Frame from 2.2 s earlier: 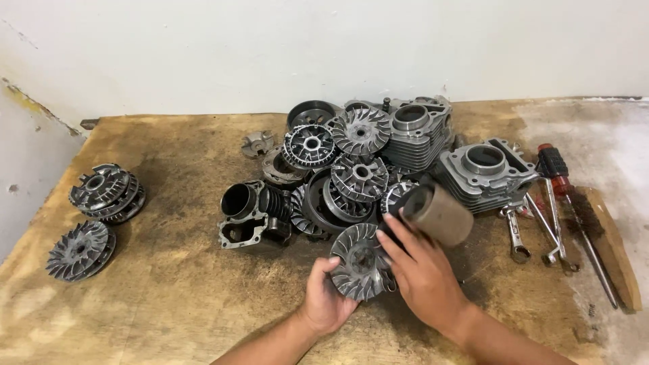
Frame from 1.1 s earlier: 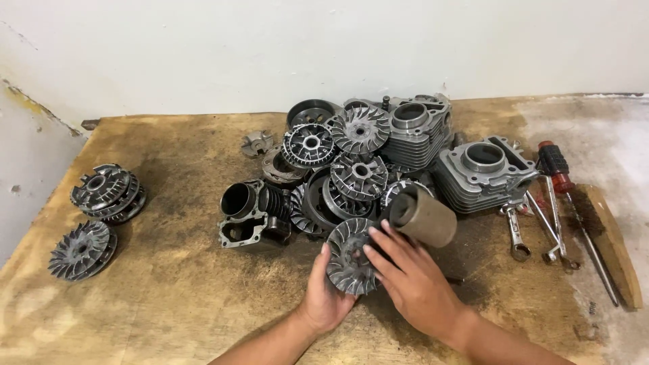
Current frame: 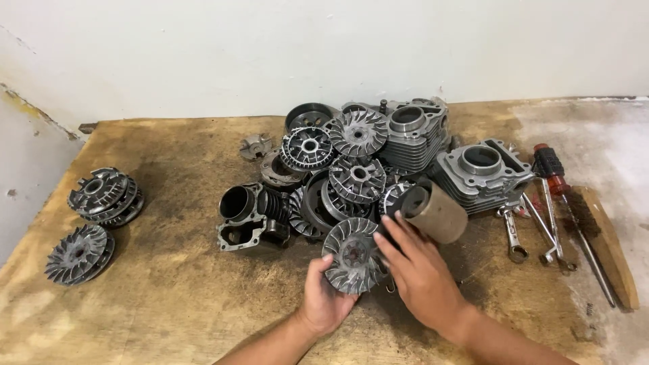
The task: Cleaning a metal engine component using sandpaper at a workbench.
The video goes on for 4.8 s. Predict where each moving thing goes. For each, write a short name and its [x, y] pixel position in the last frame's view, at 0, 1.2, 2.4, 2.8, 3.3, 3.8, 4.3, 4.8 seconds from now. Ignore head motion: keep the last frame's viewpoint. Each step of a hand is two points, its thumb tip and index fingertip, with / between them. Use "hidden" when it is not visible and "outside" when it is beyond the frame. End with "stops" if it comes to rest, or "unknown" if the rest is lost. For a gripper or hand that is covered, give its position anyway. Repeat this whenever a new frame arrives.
curled brown sandpaper roll: [431, 213] [429, 214] [418, 226] [411, 221] [425, 212] [409, 221] [413, 213] [427, 211]
left hand: [328, 254]/[362, 240] [325, 252]/[360, 235] [311, 246]/[358, 228] [315, 248]/[352, 226] [321, 251]/[359, 235] [326, 255]/[356, 238] [314, 244]/[350, 230] [315, 245]/[352, 224]
right hand: [384, 260]/[376, 235] [383, 263]/[375, 234] [378, 277]/[366, 252] [374, 279]/[363, 251] [384, 259]/[374, 231] [377, 272]/[362, 250] [387, 262]/[365, 244] [399, 247]/[381, 226]

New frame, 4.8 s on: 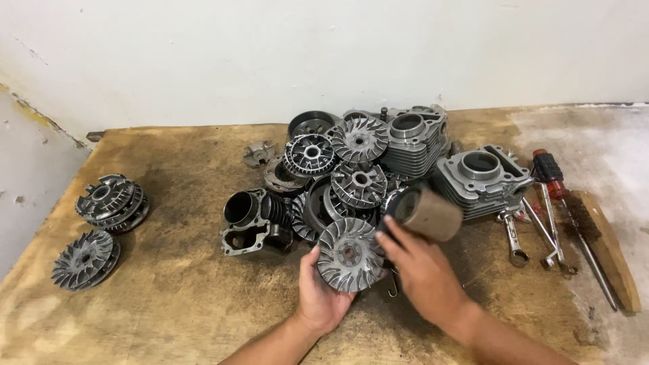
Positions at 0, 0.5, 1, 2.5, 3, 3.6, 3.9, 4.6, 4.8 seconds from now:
curled brown sandpaper roll: [425, 214] [411, 214] [409, 212] [443, 223] [442, 213] [437, 213] [459, 202] [437, 204] [430, 207]
left hand: [315, 247]/[351, 227] [319, 247]/[355, 231] [313, 243]/[351, 225] [326, 252]/[361, 235] [325, 250]/[359, 235] [321, 248]/[361, 236] [319, 246]/[359, 228] [323, 246]/[366, 236] [324, 246]/[367, 236]
right hand: [398, 249]/[380, 229] [391, 262]/[383, 232] [392, 260]/[378, 227] [397, 264]/[375, 242] [403, 263]/[384, 237] [403, 256]/[381, 240] [415, 248]/[398, 224] [415, 256]/[386, 239] [411, 262]/[384, 241]

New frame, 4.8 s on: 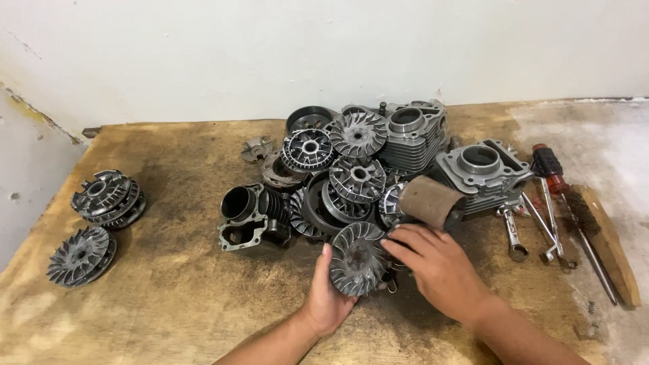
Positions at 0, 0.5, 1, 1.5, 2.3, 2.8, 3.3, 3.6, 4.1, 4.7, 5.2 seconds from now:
round finned metal pulley plate: [359, 259] [354, 258] [361, 262] [361, 261] [364, 263] [362, 262] [366, 267] stops
curled brown sandpaper roll: [431, 205] [454, 196] [427, 203] [437, 199] [428, 202] [428, 199] [443, 191] [431, 198] [428, 200] [424, 202] [421, 201]
left hand: [325, 244]/[368, 234] [312, 242]/[367, 231] [322, 242]/[372, 234] [323, 244]/[372, 236] [329, 245]/[376, 235] [318, 240]/[379, 236] [327, 241]/[386, 246] [329, 240]/[385, 239] [330, 242]/[384, 242] stops
right hand: [412, 259]/[385, 239] [423, 248]/[401, 225] [404, 266]/[382, 243] [417, 262]/[390, 237] [403, 271]/[381, 246] [424, 244]/[394, 229] [423, 251]/[396, 234] [416, 252]/[387, 242] [416, 264]/[391, 244] [415, 264]/[391, 244] [406, 264]/[382, 250]

